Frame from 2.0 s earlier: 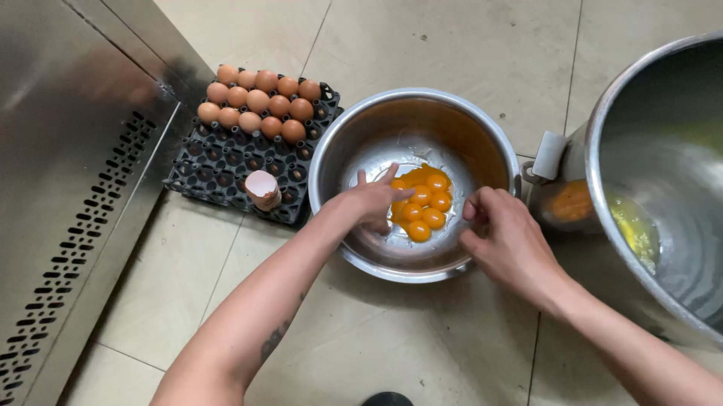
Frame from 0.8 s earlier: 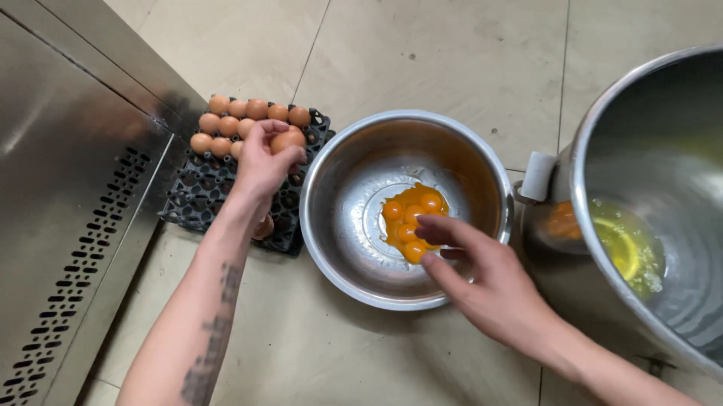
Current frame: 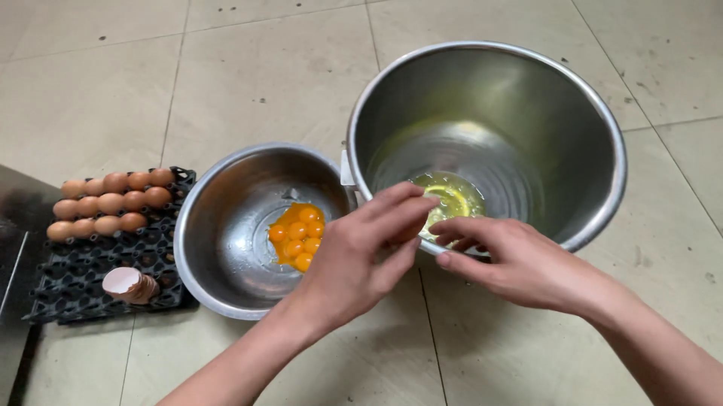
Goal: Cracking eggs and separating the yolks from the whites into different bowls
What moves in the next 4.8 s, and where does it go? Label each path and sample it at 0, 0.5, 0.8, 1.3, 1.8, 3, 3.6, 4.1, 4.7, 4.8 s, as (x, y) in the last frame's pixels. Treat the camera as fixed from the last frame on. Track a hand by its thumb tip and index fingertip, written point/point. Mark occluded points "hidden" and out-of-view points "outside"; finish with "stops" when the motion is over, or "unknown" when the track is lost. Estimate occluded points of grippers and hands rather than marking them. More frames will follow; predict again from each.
brown egg: (334, 209) (426, 217) (426, 218) (427, 217) (430, 206) (444, 190) (448, 192) (448, 188) (440, 166) (433, 161)
left hand: (410, 248)/(432, 204) (417, 257)/(444, 220) (423, 255)/(446, 219) (423, 256)/(446, 220) (428, 249)/(452, 210) (436, 206)/(438, 172) (443, 202)/(435, 176) (445, 203)/(439, 173) (421, 166)/(435, 159) (417, 162)/(430, 156)
right hand: (446, 261)/(435, 242) (439, 260)/(435, 254) (439, 261)/(436, 259) (439, 261)/(435, 257) (439, 259)/(433, 253) (443, 214)/(439, 173) (454, 208)/(452, 176) (457, 204)/(456, 174) (484, 188)/(478, 150) (489, 191)/(491, 144)

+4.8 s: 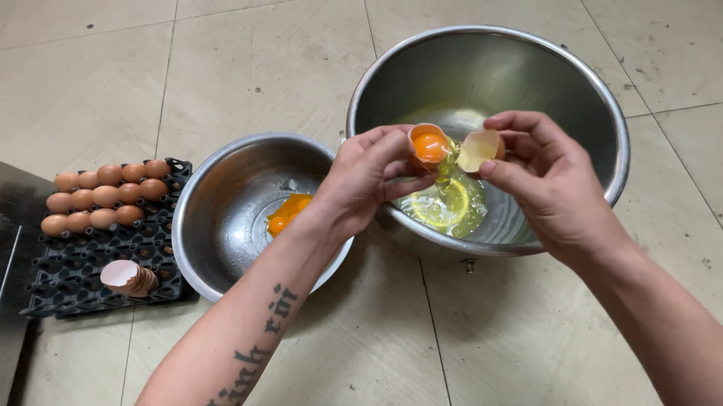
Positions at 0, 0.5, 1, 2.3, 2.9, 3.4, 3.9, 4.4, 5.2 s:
brown egg: (428, 143) (428, 140) (397, 112) (425, 156) (420, 157) (419, 150) (410, 143) (404, 137) (299, 101)
brown eggshell half: (480, 150) (459, 160) (453, 154) (450, 160) (460, 155) (495, 146) (451, 191) (476, 172) (480, 166)
left hand: (413, 144)/(425, 138) (423, 147)/(420, 127) (395, 139)/(407, 82) (431, 181)/(448, 135) (419, 183)/(438, 135) (418, 179)/(432, 130) (412, 163)/(420, 122) (404, 158)/(411, 115) (295, 111)/(288, 71)
right hand: (484, 172)/(487, 125) (459, 185)/(464, 145) (457, 180)/(465, 138) (450, 186)/(454, 145) (459, 180)/(457, 132) (475, 168)/(483, 105) (439, 213)/(425, 149) (461, 191)/(465, 126) (467, 182)/(468, 142)

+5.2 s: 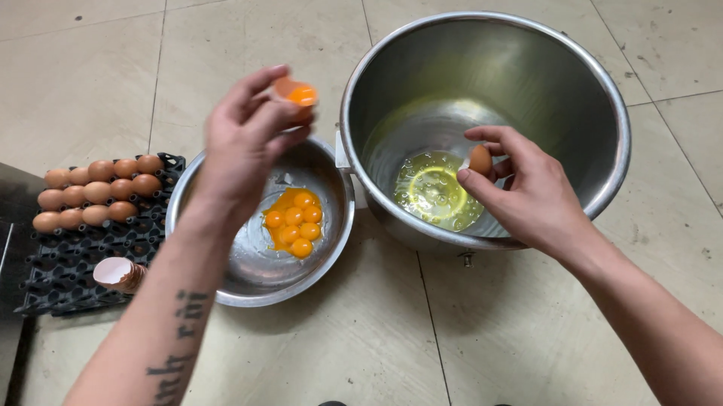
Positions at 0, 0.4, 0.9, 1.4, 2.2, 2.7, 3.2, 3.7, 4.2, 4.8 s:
brown egg: (295, 98) (270, 122) (245, 147) (374, 164) (109, 251) (106, 268) stops
brown egg: (122, 211) (122, 211) (122, 211) (122, 211) (122, 211) (122, 211) (141, 187) (161, 160) (322, 184) (412, 195)
brown eggshell half: (478, 161) (460, 163) (448, 158) (383, 167) hidden hidden hidden hidden hidden hidden
left hand: (290, 108)/(284, 68) (262, 197)/(277, 168) (260, 155)/(245, 130) (382, 194)/(385, 139) (134, 263)/(118, 237) (104, 230)/(86, 216) (142, 183)/(128, 179) (170, 170)/(160, 149) (330, 197)/(332, 152) (405, 232)/(433, 196)
right hand: (465, 177)/(466, 138) (454, 180)/(451, 145) (453, 178)/(443, 135) (403, 192)/(383, 141) (286, 236)/(288, 204) (287, 237)/(288, 207) (299, 216)/(295, 206) (310, 200)/(302, 191) (429, 187)/(415, 170) (433, 238)/(416, 222)

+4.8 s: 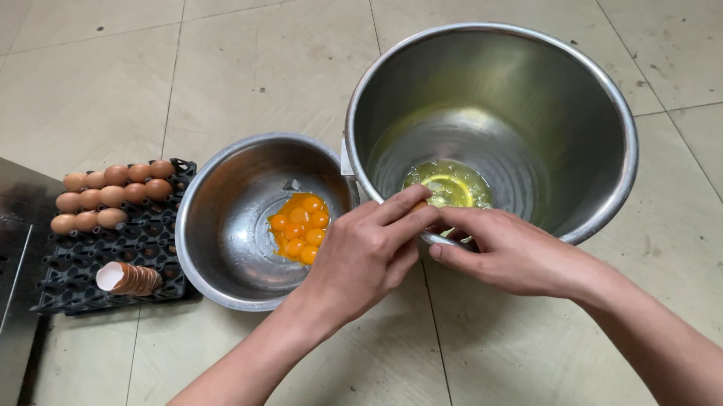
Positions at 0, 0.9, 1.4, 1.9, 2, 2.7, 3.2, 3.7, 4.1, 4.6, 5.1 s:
brown egg: (418, 208) (415, 208) (412, 206) (410, 197) (401, 206) (443, 179) (442, 177) (444, 178) (444, 174) (433, 158) (430, 154)
brown eggshell half: hidden hidden hidden hidden hidden hidden hidden hidden hidden (483, 153) (459, 165)
left hand: (410, 246)/(439, 210) (414, 247)/(436, 212) (412, 246)/(433, 207) (408, 237)/(429, 198) (412, 227)/(432, 192) (432, 194)/(440, 165) (437, 190)/(431, 163) (443, 193)/(435, 165) (443, 187)/(436, 164) (421, 161)/(427, 139) (427, 168)/(429, 133)
right hand: (440, 252)/(422, 234) (437, 251)/(421, 235) (436, 252)/(420, 234) (439, 247)/(422, 228) (438, 228)/(423, 193) (446, 199)/(438, 162) (450, 195)/(447, 158) (456, 192)/(453, 165) (459, 189)/(456, 164) (489, 166)/(483, 126) (461, 192)/(465, 148)

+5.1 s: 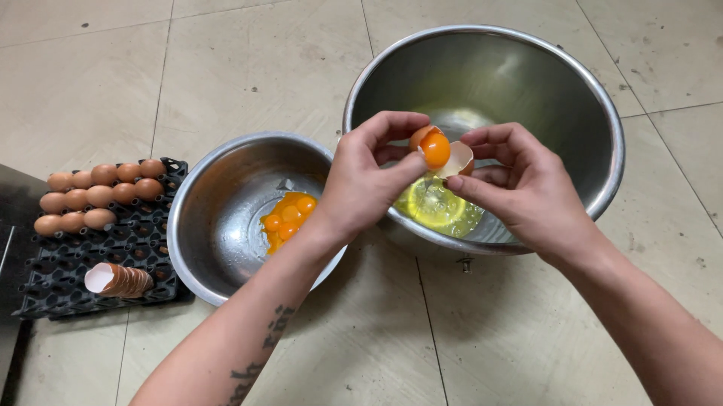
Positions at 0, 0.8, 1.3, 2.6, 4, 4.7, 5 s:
brown egg: (429, 145) (408, 153) (412, 142) (420, 151) (403, 151) hidden hidden
brown eggshell half: (455, 159) (457, 151) (464, 149) (471, 153) (457, 164) (468, 155) (472, 155)
left hand: (425, 161)/(426, 127) (400, 141)/(406, 104) (402, 129)/(411, 127) (420, 179)/(428, 126) (395, 157)/(408, 115) (415, 205)/(460, 161) (412, 194)/(447, 137)
right hand: (457, 185)/(461, 142) (471, 171)/(467, 135) (474, 164)/(476, 133) (476, 173)/(474, 132) (458, 188)/(456, 143) (469, 180)/(471, 132) (471, 181)/(473, 133)

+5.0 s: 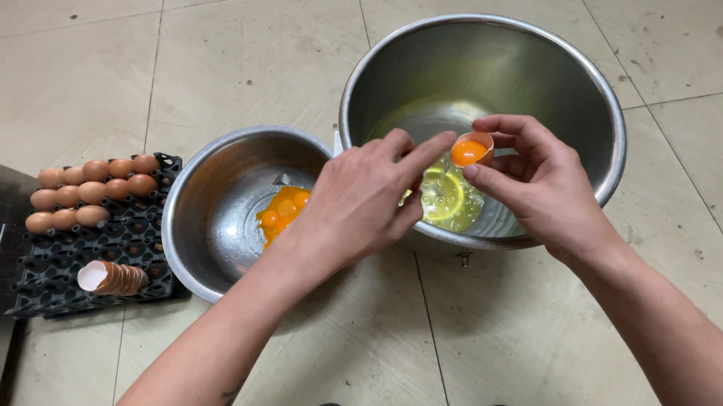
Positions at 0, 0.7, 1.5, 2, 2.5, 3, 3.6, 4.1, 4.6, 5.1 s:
brown egg: hidden hidden hidden (432, 159) (423, 150) (411, 151) (409, 148) (411, 143) hidden hidden
brown eggshell half: (472, 150) (476, 150) (477, 152) (470, 157) (499, 149) (456, 194) (451, 200) (471, 162) (444, 169) (464, 155)
left hand: (412, 189)/(447, 131) (414, 197)/(463, 140) (412, 194)/(442, 145) (431, 183)/(447, 139) (423, 175)/(430, 128) (414, 174)/(417, 130) (414, 167)/(410, 126) (410, 166)/(418, 118) (411, 182)/(457, 138) (412, 207)/(461, 160)
right hand: (472, 176)/(474, 127) (474, 174)/(471, 127) (484, 166)/(471, 129) (470, 177)/(459, 133) (484, 169)/(481, 110) (446, 217)/(425, 164) (443, 217)/(423, 155) (465, 180)/(457, 137) (444, 193)/(439, 146) (463, 183)/(465, 134)

